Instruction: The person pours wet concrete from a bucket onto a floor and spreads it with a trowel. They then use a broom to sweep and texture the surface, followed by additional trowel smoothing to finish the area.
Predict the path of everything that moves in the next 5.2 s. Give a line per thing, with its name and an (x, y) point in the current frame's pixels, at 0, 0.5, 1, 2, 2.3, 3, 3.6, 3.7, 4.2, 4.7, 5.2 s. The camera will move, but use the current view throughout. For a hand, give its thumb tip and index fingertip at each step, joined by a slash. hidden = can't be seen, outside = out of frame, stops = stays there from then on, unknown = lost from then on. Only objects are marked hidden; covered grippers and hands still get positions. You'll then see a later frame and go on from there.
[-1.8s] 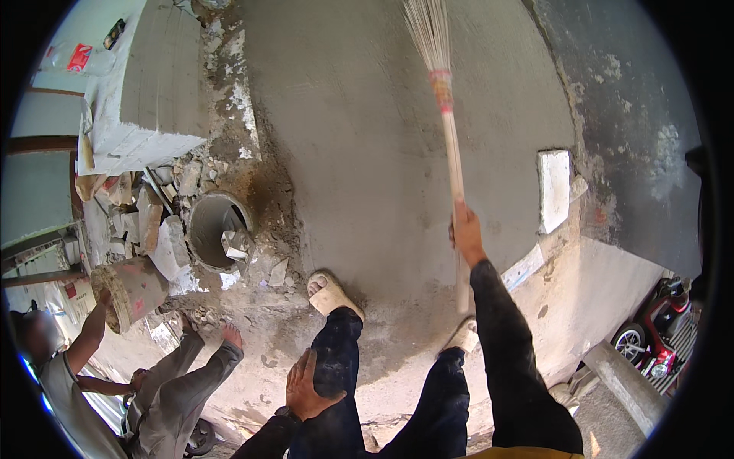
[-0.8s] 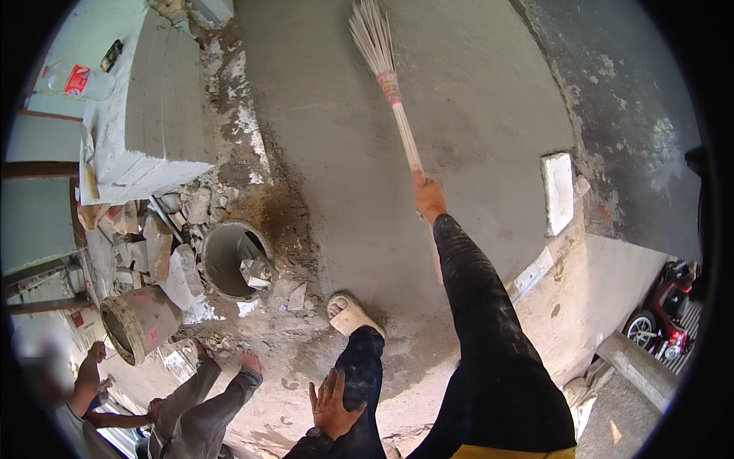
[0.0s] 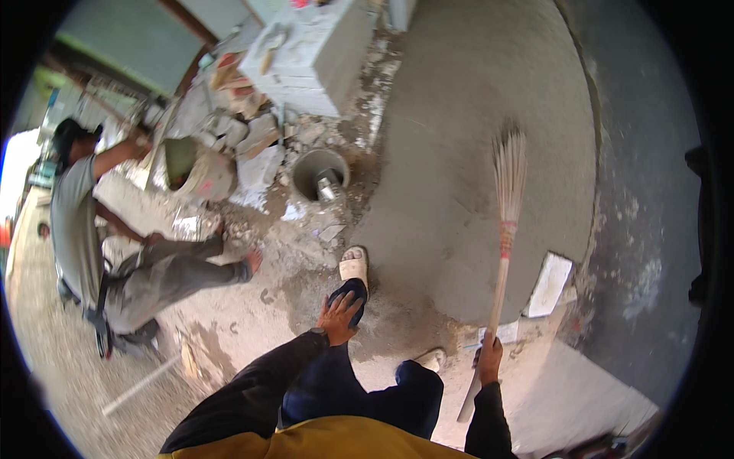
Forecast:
stick broom with wooden handle: (505, 262) (505, 328) (490, 296) (428, 221) (327, 153) (289, 123) (274, 125) (263, 121) (283, 116) stops
rectangular finishing trowel: (328, 186) (328, 186) (328, 186) (328, 186) (328, 186) (328, 186) (328, 186) (328, 186) (324, 183) (335, 207) (470, 348)
green bucket of wet concrete: (179, 163) (179, 163) (179, 163) (179, 163) (179, 163) (179, 163) (179, 163) (179, 163) (233, 204) (259, 226) (333, 276)
left hand: (354, 328)/(356, 298) (319, 399)/(299, 395) (262, 347)/(254, 336) (224, 333)/(205, 323) (218, 281)/(202, 274) (247, 327)/(244, 327) (210, 220)/(187, 215) (219, 210)/(201, 209) (235, 246)/(229, 242) (265, 263)/(265, 271) (312, 276)/(315, 290)
right hand: (490, 329)/(483, 343) (494, 415)/(492, 419) (479, 392)/(481, 388) (442, 366)/(434, 308) (313, 243)/(315, 182) (306, 130)/(297, 114) (287, 128)/(299, 118) (274, 117)/(280, 104) (325, 194)/(332, 181) (348, 215)/(361, 210) (469, 350)/(468, 361)

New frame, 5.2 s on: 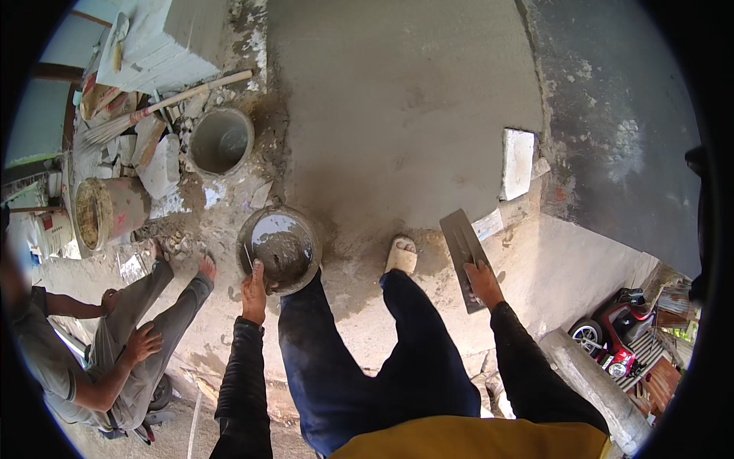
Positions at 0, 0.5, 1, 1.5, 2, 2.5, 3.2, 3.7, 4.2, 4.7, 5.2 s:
rectangular finishing trowel: (467, 259) (457, 281) (337, 242) (328, 244) (339, 254) (349, 255) (345, 101) (318, 150) (293, 139) (263, 147) (270, 136)
green bucket of wet concrete: (280, 249) (325, 253) (309, 261) (312, 264) (317, 261) (308, 265) (314, 268) stops
empty green bucket: (221, 142) (221, 142) (221, 142) (221, 142) (221, 142) (221, 142) (221, 142) (221, 142) (221, 142) (222, 142) (188, 171)
left hand: (258, 261)/(270, 273) (321, 267)/(323, 269) (295, 268)/(297, 272) (287, 276)/(288, 270) (291, 273)/(290, 266) (278, 280)/(283, 271) (251, 167)/(227, 166) (258, 167)/(233, 168) (260, 168)/(239, 171) (260, 170)/(239, 172) (261, 170)/(236, 166)
right hand: (467, 263)/(470, 273) (461, 303)/(455, 297) (340, 254)/(339, 244) (327, 262)/(331, 248) (339, 265)/(345, 255) (355, 257)/(362, 256) (347, 117)/(353, 109) (328, 145)/(332, 155) (305, 129)/(303, 144) (264, 122)/(270, 137) (278, 123)/(278, 136)

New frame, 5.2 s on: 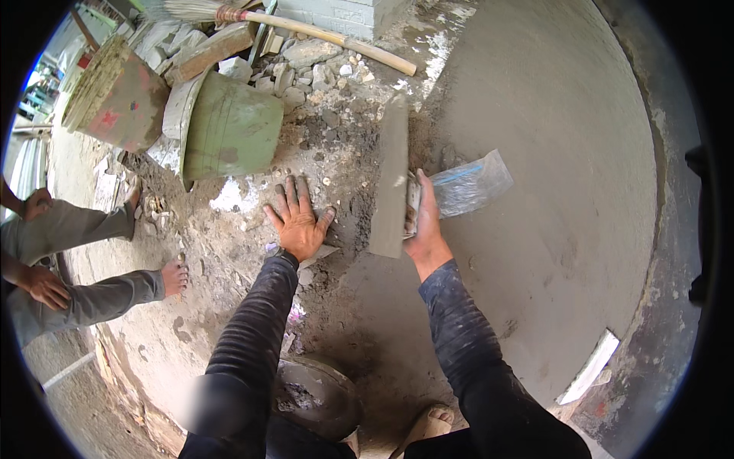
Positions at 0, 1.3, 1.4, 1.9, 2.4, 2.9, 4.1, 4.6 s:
rectangular finishing trowel: (392, 178) (492, 209) (490, 206) (505, 139) (477, 179) (497, 122) (477, 191) (471, 170)
left hand: (329, 214)/(298, 180) (367, 194)/(352, 157) (368, 190)/(350, 156) stops
right hand: (418, 168)/(403, 189) (501, 245)/(517, 232) (500, 237)/(515, 224) (504, 126)/(520, 128) (490, 193)/(502, 188) (498, 115)/(513, 117) (484, 186)/(479, 195) (478, 163)/(474, 174)

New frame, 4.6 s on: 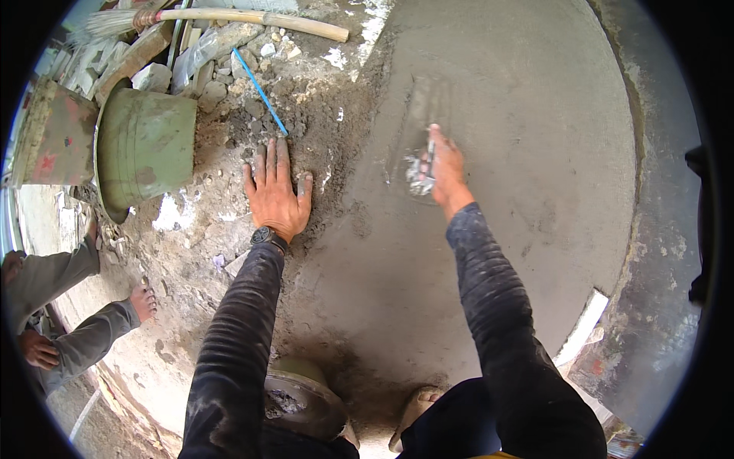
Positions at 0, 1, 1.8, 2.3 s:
rectangular finishing trowel: (425, 138) (413, 74) (510, 151) (543, 209)
right hand: (433, 130)/(429, 142) (419, 51)/(420, 67) (524, 146)/(510, 155) (566, 192)/(558, 202)

